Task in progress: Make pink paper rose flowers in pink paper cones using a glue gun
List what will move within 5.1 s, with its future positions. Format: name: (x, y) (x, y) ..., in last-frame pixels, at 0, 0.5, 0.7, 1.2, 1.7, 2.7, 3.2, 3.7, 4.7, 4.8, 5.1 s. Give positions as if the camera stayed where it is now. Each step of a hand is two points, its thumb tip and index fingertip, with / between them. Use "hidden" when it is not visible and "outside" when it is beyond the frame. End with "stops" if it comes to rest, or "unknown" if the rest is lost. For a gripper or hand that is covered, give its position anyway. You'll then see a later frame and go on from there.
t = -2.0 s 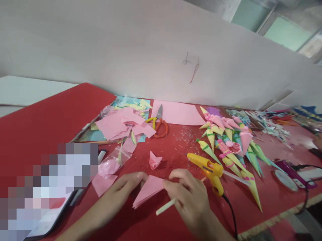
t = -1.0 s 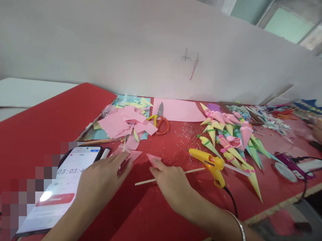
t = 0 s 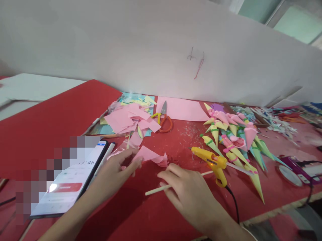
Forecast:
folded pink paper triangle: (146, 155) (144, 162) (144, 162) (141, 153) (144, 157) (142, 158) (147, 165) (151, 167) (151, 171) (150, 173) (154, 170)
curled pink paper petal piece: (162, 161) (162, 161) (162, 161) (161, 158) (153, 167) stops
wooden stick: (177, 183) (179, 190) (178, 189) (178, 177) (178, 177) (182, 169) (175, 184) (173, 189) (180, 179) (180, 184) (183, 181)
left hand: (142, 157)/(138, 167) (142, 159)/(137, 167) (142, 158)/(133, 168) (136, 152)/(136, 157) (142, 154)/(139, 159) (139, 153)/(139, 157) (145, 159)/(146, 156) (150, 167)/(150, 168) (149, 173)/(148, 187) (108, 169)/(121, 165) (50, 154)/(85, 163)
right hand: (165, 182)/(157, 180) (166, 193)/(157, 190) (166, 191)/(157, 187) (168, 170)/(160, 164) (157, 179)/(155, 165) (171, 166)/(166, 165) (159, 182)/(159, 164) (163, 175)/(161, 179) (160, 180)/(161, 190) (160, 179)/(163, 192) (164, 177)/(167, 191)

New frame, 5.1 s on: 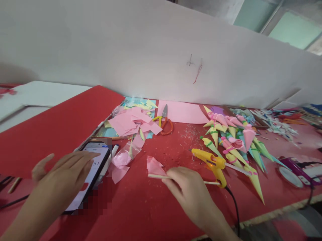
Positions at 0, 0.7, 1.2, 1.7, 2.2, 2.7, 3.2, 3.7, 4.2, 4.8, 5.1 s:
folded pink paper triangle: (156, 170) (148, 180) (149, 174) (150, 163) (151, 157) (149, 167) (153, 163) (156, 173) (164, 188) (158, 196) (158, 192)
wooden stick: (184, 179) (182, 186) (182, 181) (180, 169) (179, 167) (183, 167) (189, 162) (192, 163) (192, 177) (196, 185) (198, 184)
left hand: (63, 155)/(92, 163) (148, 185)/(147, 200) (150, 177)/(145, 194) (149, 165)/(145, 184) (147, 161)/(145, 180) (155, 177)/(148, 191) (160, 165)/(150, 181) (163, 167)/(155, 196) (160, 191)/(155, 198) (162, 193)/(152, 205) (159, 191)/(146, 206)
right hand: (166, 176)/(169, 190) (154, 192)/(158, 190) (153, 185)/(160, 185) (157, 174)/(160, 175) (157, 168)/(160, 179) (159, 174)/(163, 185) (165, 165)/(169, 180) (165, 171)/(162, 169) (166, 190)/(173, 193) (167, 192)/(170, 195) (164, 190)/(168, 193)

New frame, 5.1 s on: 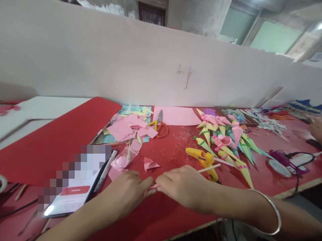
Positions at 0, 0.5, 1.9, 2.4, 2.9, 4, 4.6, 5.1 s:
folded pink paper triangle: (153, 187) (154, 185) (133, 195) (110, 182) hidden (147, 181) (155, 177) (155, 178)
wooden stick: (187, 176) (187, 174) (160, 194) (172, 170) (174, 157) stops
left hand: (154, 185)/(144, 201) (155, 184)/(142, 195) (126, 193)/(121, 200) (101, 185)/(110, 183) unknown
right hand: (159, 185)/(163, 189) (159, 184)/(163, 186) (161, 201)/(156, 208) (181, 176)/(174, 177) (166, 176)/(159, 163) (154, 182)/(150, 186) (163, 175)/(158, 180) (165, 175)/(160, 180)

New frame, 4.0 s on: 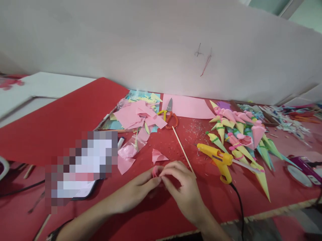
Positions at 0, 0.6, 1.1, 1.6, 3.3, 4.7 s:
folded pink paper triangle: (155, 175) (165, 172) (164, 173) (163, 173) (155, 172) (153, 158)
left hand: (166, 176)/(164, 184) (167, 175)/(170, 169) (162, 170)/(170, 182) (163, 173)/(165, 178) (150, 175)/(161, 181) (146, 161)/(152, 172)
right hand: (163, 177)/(159, 180) (174, 171)/(168, 176) (175, 171)/(170, 176) (172, 172)/(166, 177) (211, 192)/(210, 204) (205, 163)/(214, 175)

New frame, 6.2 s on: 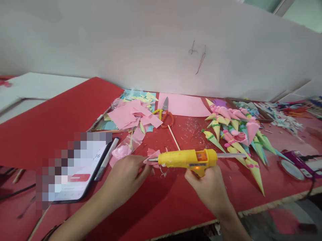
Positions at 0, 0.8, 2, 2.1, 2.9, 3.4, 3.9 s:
left hand: (148, 162)/(148, 175) (148, 160)/(143, 172) (148, 160)/(143, 171) (148, 160)/(143, 171) (145, 159)/(141, 168) stops
right hand: (192, 168)/(195, 182) (193, 165)/(196, 181) (196, 162)/(190, 164) (196, 162)/(190, 164) (194, 169)/(189, 178) (194, 171)/(188, 179) (192, 168)/(186, 158)

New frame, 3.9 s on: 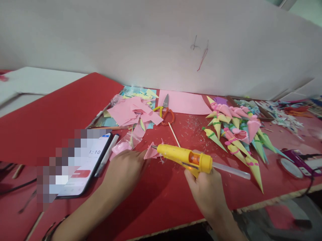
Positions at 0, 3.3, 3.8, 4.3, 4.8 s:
folded pink paper triangle: (151, 152) (143, 167) (146, 169) (149, 172) (149, 175)
curled pink paper petal piece: hidden (161, 164) (159, 165) (158, 169) (157, 171)
yellow hot glue gun: (187, 158) (214, 140) stops
left hand: (143, 158)/(142, 164) (132, 162)/(132, 169) unknown
right hand: (192, 166)/(186, 156) (160, 155)/(156, 157) (167, 161)/(160, 165) (158, 167)/(154, 169) (159, 166)/(155, 170)

